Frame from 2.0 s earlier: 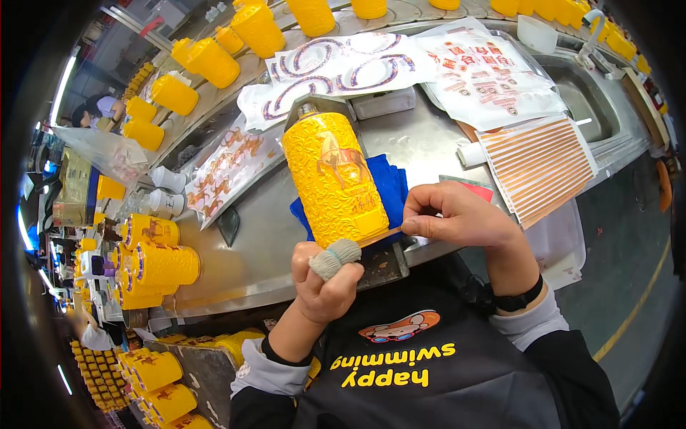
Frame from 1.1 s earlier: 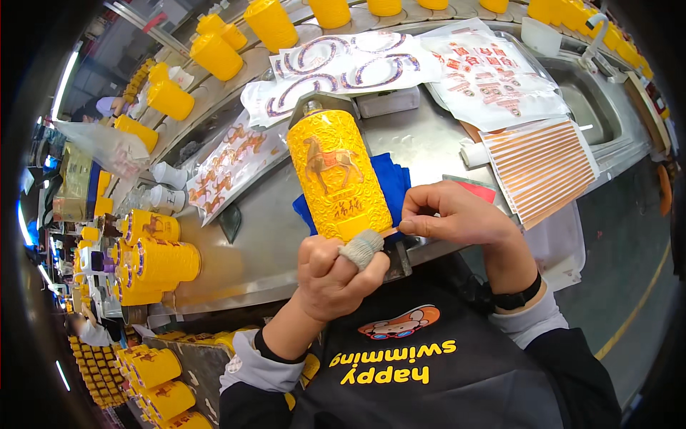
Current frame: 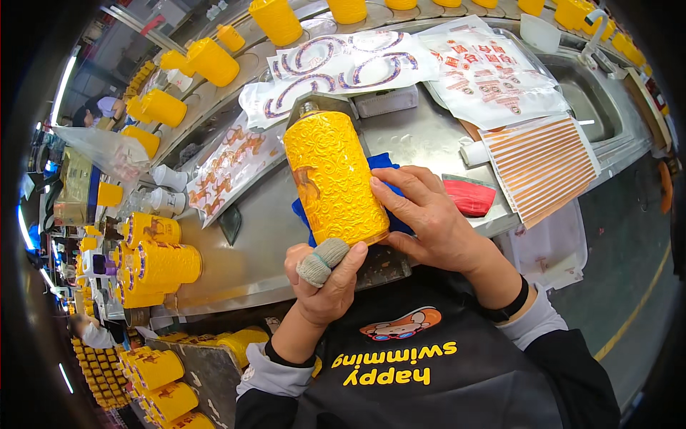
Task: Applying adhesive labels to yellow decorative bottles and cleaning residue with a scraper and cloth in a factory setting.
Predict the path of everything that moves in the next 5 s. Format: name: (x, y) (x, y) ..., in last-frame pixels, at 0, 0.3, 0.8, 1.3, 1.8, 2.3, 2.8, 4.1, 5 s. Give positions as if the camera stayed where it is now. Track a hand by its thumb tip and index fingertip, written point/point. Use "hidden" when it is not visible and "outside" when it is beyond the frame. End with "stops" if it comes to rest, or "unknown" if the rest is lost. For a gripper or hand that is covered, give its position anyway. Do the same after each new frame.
red scraper: (468, 196) (468, 196) (468, 196) (468, 196) (453, 188) (469, 185) (484, 183) (425, 231) (421, 227)
left hand: (350, 259)/(362, 249) (352, 259)/(367, 248) (350, 264)/(363, 251) (347, 264)/(364, 249) (340, 257)/(349, 242) (349, 261)/(371, 244) (354, 257)/(370, 243) (357, 256)/(367, 241) (366, 245)/(346, 219)
right hand: (392, 236)/(377, 184) (391, 235)/(377, 184) (390, 235)/(378, 185) (389, 233)/(377, 184) (446, 222)/(445, 187) (460, 192)/(455, 175) (491, 155)/(476, 156) (419, 233)/(416, 215) (413, 228)/(411, 210)

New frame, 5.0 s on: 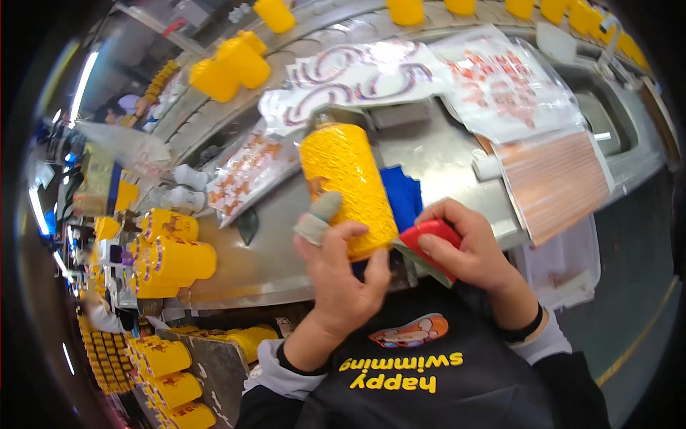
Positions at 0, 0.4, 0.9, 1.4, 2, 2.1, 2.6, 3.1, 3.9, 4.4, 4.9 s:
yellow embossed bottle with horse decal: (346, 187) (353, 189) (338, 178) (345, 181) (346, 186) (346, 186) (345, 188) (345, 190) (343, 195) (354, 191) (349, 201)
red scraper: (431, 243) (441, 251) (457, 235) (444, 243) (439, 248) (438, 249) (434, 253) (440, 253) (456, 239) (468, 241) (464, 250)
left hand: (378, 257)/(360, 232) (392, 254)/(368, 218) (403, 241)/(374, 195) (395, 249)/(377, 200) (383, 252)/(370, 205) (379, 251)/(366, 206) (370, 253)/(348, 216) (378, 250)/(354, 213) (380, 258)/(346, 227) (386, 255)/(330, 225) (379, 261)/(323, 233)
right hand: (423, 244)/(423, 227) (436, 244)/(437, 227) (447, 226)/(450, 212) (442, 233)/(443, 219) (437, 238)/(438, 225) (435, 241)/(436, 227) (430, 247)/(429, 232) (432, 242)/(432, 229) (449, 226)/(449, 216) (459, 226)/(458, 222) (453, 246)/(450, 234)

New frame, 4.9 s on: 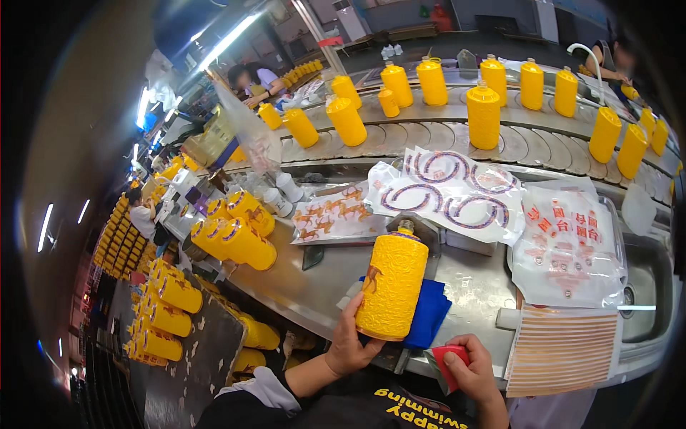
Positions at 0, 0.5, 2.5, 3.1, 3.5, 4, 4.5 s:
red scraper: (450, 364) (432, 357) (390, 347) (390, 345) (416, 353) (408, 354) (407, 358)
left hand: (388, 336)/(361, 295) (378, 334)/(363, 287) (374, 332)/(375, 290) (391, 328)/(383, 284) (384, 328)/(373, 284) (374, 333)/(379, 296) (373, 332)/(377, 293)
right hand: (446, 357)/(451, 347) (428, 356)/(436, 339) (395, 359)/(396, 353) (396, 357)/(395, 352) (409, 356)/(412, 347) (402, 353)/(410, 344) (401, 353)/(410, 343)

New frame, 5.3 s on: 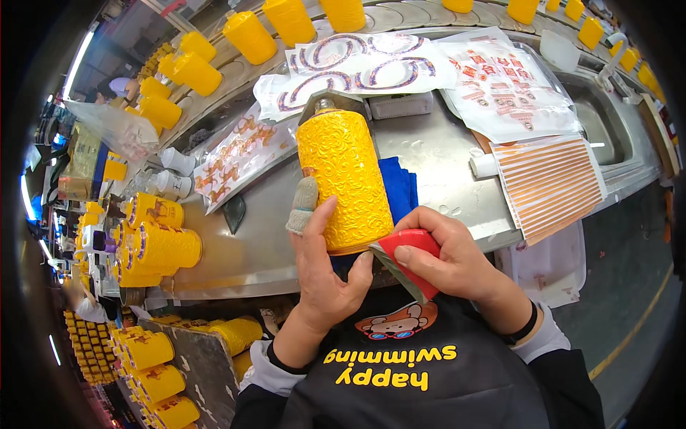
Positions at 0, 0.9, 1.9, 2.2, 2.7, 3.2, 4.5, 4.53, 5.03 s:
red scraper: (408, 257) (411, 248) (417, 245) (418, 243) (417, 243) (416, 242) (382, 255) (380, 257) (388, 254)
left hand: (354, 255)/(327, 202) (351, 249)/(327, 203) (353, 246)/(323, 202) (341, 267)/(329, 258) (347, 268)/(359, 252) (345, 268)/(359, 252) (357, 244)/(348, 202) (355, 245)/(338, 204) (360, 240)/(316, 195)
right hand: (399, 254)/(400, 237) (407, 273)/(381, 246) (412, 265)/(381, 243) (409, 264)/(383, 242) (410, 264)/(382, 242) (409, 265)/(382, 241) (399, 265)/(395, 259) stops

